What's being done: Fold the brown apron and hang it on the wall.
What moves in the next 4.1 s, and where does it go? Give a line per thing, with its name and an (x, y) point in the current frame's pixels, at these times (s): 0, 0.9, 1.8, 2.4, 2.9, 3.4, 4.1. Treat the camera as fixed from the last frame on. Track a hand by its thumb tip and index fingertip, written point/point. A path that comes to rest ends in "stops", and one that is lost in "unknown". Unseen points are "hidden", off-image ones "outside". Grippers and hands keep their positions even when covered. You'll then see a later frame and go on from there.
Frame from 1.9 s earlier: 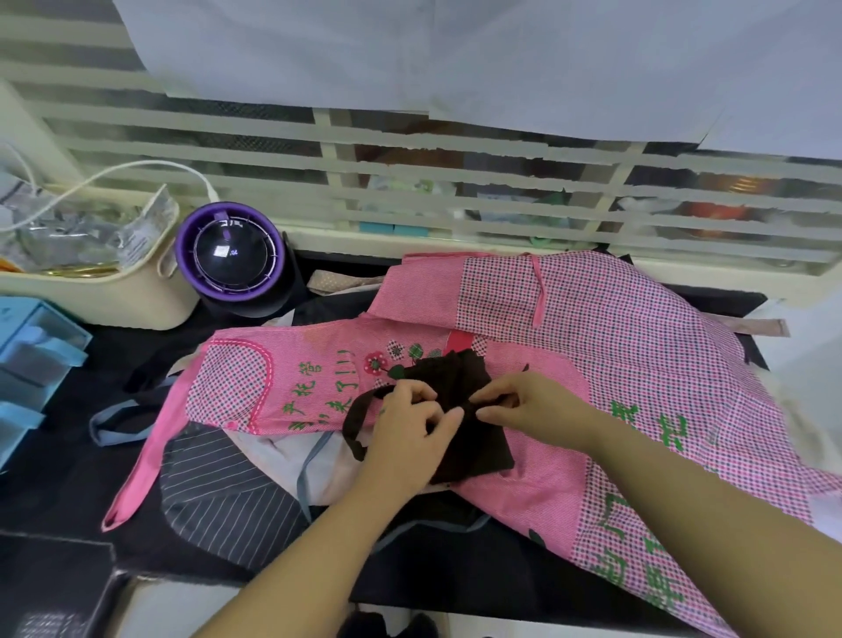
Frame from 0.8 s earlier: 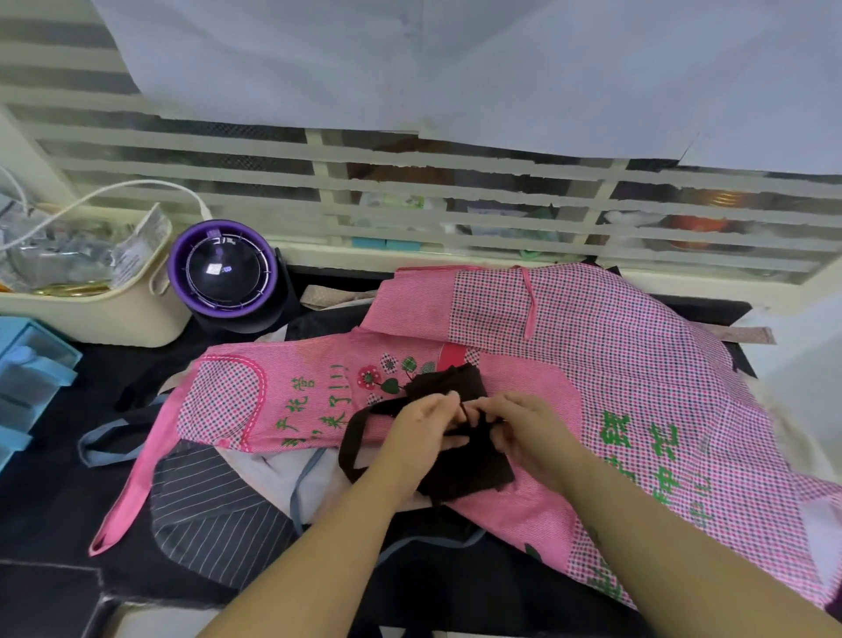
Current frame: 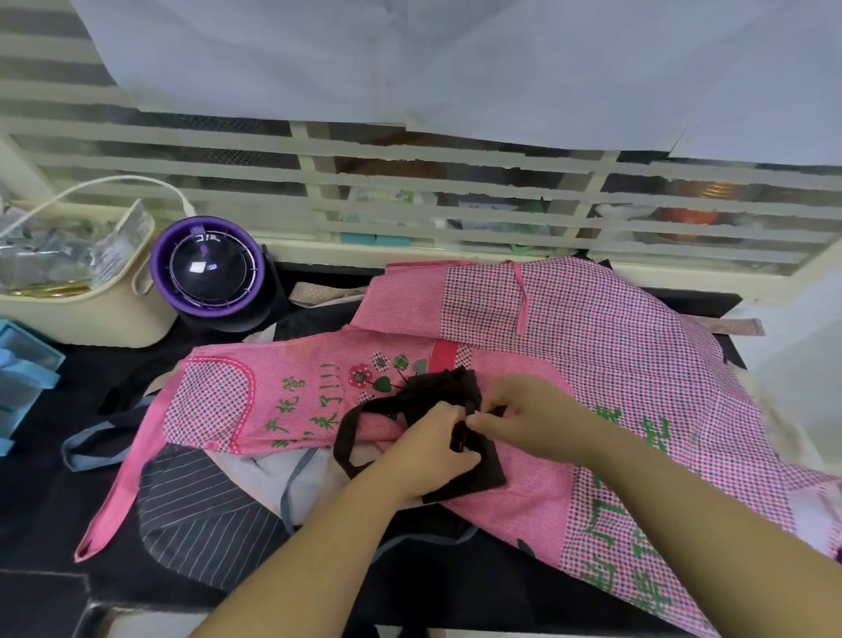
brown apron: (451, 434) (453, 435) (446, 432) (446, 434) (447, 434) (442, 430) (432, 431)
left hand: (481, 441)/(480, 423) (451, 404)/(472, 421) (440, 450)/(454, 401) (452, 438)/(460, 413) (436, 420)/(445, 406) (427, 417)/(439, 414) (399, 427)/(387, 379)
right hand: (463, 414)/(494, 435) (513, 405)/(509, 420) (444, 438)/(454, 441) (464, 441)/(477, 433) (504, 410)/(529, 447) (522, 408)/(543, 442) (499, 390)/(514, 398)

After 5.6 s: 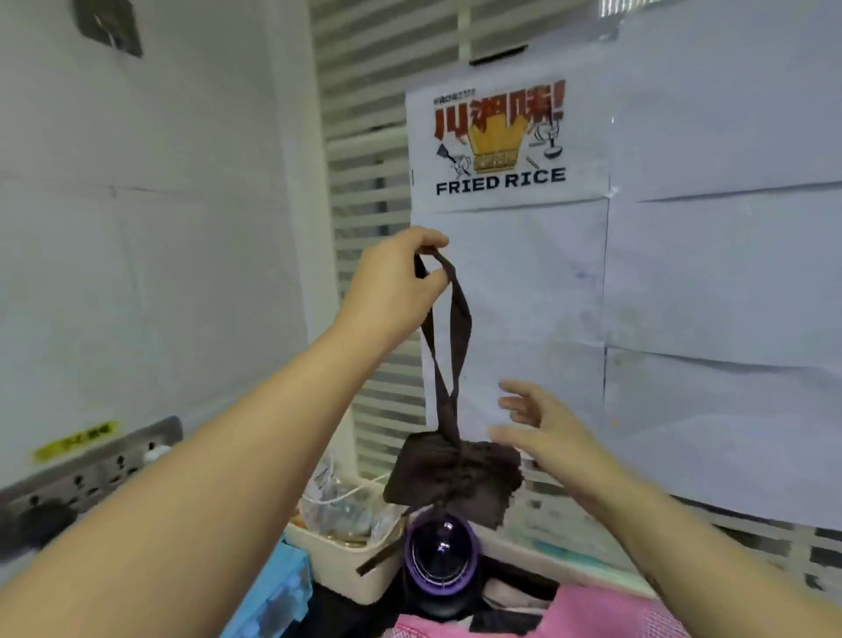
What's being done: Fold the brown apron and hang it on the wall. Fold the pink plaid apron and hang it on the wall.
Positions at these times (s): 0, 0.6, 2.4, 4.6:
brown apron: (454, 476) (206, 311) (179, 298) (179, 298)
pink plaid apron: outside outside outside (546, 604)
left hand: (441, 261)/(447, 228) (109, 61)/(154, 30) (402, 511)/(417, 506) (413, 465)/(425, 471)
right hand: (480, 424)/(489, 380) (215, 91)/(202, 62) (441, 526)/(430, 519) (698, 460)/(680, 466)

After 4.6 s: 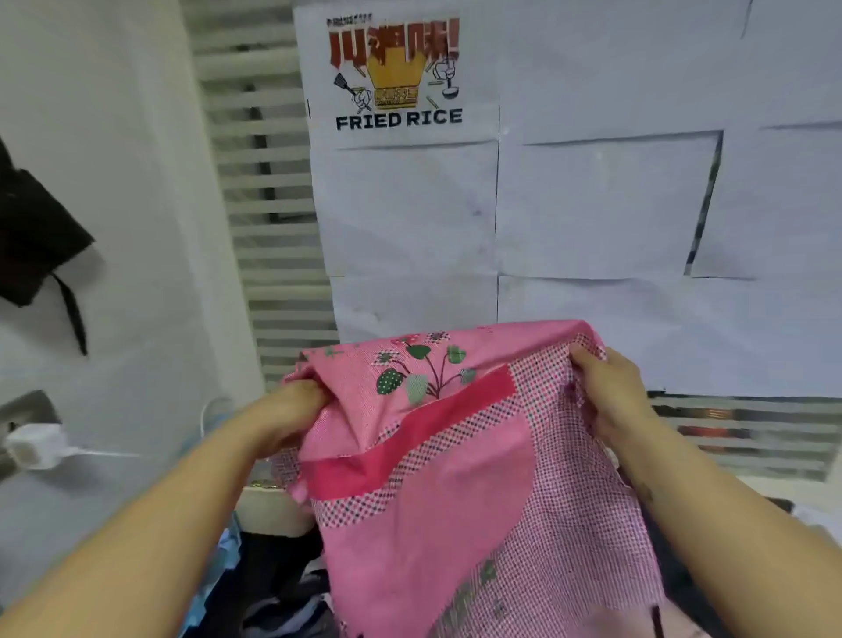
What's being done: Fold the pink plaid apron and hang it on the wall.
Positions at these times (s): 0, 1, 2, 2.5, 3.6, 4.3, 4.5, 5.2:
pink plaid apron: (467, 480) (468, 576) (431, 627) (434, 607) (444, 599) (473, 459) (477, 424) (461, 400)
left hand: (346, 394)/(357, 397) (334, 524)/(349, 502) (311, 514)/(298, 526) (375, 517)/(375, 488) (378, 515)/(362, 507) (364, 387)/(326, 365) (357, 369)/(349, 350) (298, 270)/(308, 282)
right hand: (569, 348)/(558, 354) (732, 459)/(779, 457) (702, 591)/(701, 585) (524, 553)/(512, 506) (561, 558)/(564, 546) (661, 309)/(659, 316) (720, 277)/(700, 275) (695, 291)/(685, 289)

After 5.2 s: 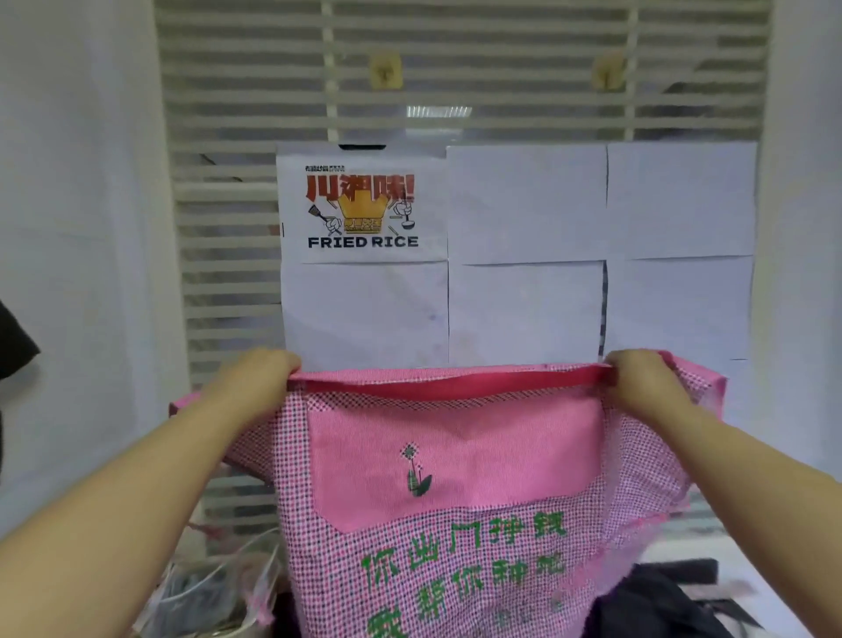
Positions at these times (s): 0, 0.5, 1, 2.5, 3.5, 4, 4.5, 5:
pink plaid apron: (454, 493) (479, 518) (471, 482) (549, 508) (557, 627) outside outside outside
left hand: (279, 377)/(288, 387) (354, 399)/(342, 404) (304, 381)/(312, 372) (396, 442)/(374, 438) outside outside outside outside
right hand: (615, 382)/(607, 380) (641, 414)/(642, 414) (593, 360)/(595, 364) (678, 356)/(684, 366) outside outside outside (643, 632)/(651, 636)

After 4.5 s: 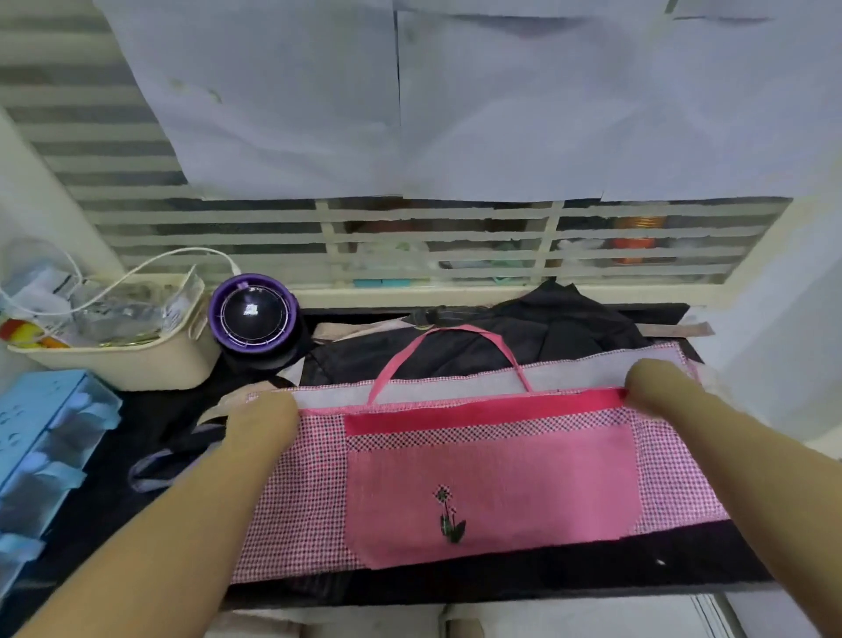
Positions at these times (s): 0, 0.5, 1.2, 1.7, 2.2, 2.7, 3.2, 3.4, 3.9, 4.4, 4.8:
pink plaid apron: (487, 474) (485, 443) (418, 451) (422, 449) (445, 436) (480, 434) (487, 432) (479, 439) (478, 437) (484, 423) (486, 428)
left hand: (273, 417)/(273, 404) (294, 399)/(290, 396) (299, 391)/(294, 392) (258, 407)/(259, 395) (301, 387)/(303, 367) (440, 440)/(440, 408) (454, 435)/(447, 410) (477, 412)/(465, 389) (499, 415)/(483, 396) (540, 411)/(521, 376) (536, 404)/(516, 373)
right hand: (627, 393)/(640, 397) (580, 361)/(587, 363) (346, 400)/(351, 400) (353, 400)/(356, 388) (423, 382)/(411, 365) (464, 318)/(448, 304) (484, 297)/(472, 301) (528, 374)/(516, 360) (636, 345)/(643, 333) (674, 329)/(666, 327) (575, 364)/(563, 352)

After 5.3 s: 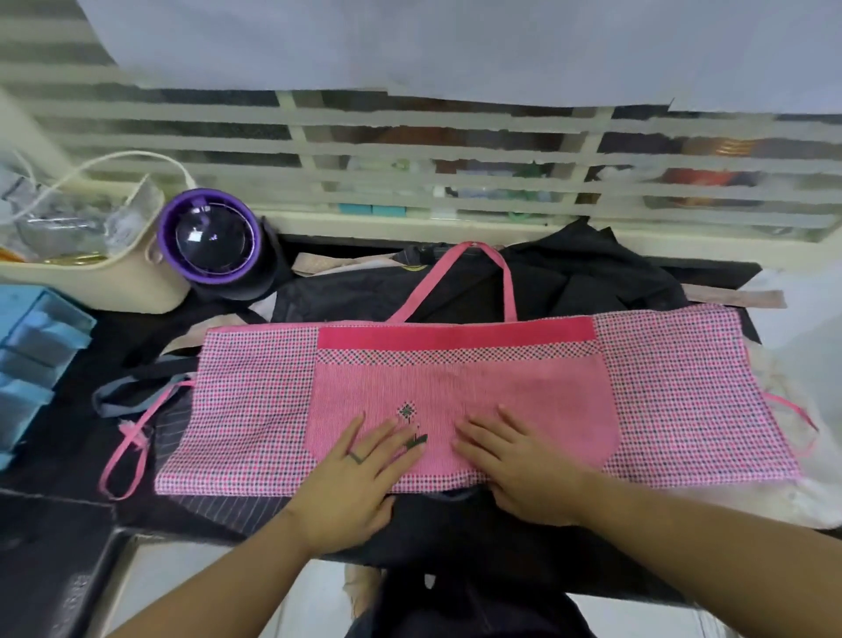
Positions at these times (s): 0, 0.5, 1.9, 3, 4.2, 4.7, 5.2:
pink plaid apron: (463, 401) (454, 394) (449, 385) (429, 382) (442, 387) (429, 384) (427, 384)
left hand: (383, 512)/(412, 442) (366, 416)/(397, 391) (231, 351)/(221, 349) (398, 359)/(408, 353) (510, 400)/(499, 351) (514, 388)/(499, 347) (508, 388)/(493, 359)
right hand: (506, 512)/(472, 453) (481, 492)/(460, 430) (521, 373)/(525, 375) (597, 372)/(590, 368) (707, 371)/(713, 371) (704, 375)/(707, 412) (765, 379)/(750, 382)

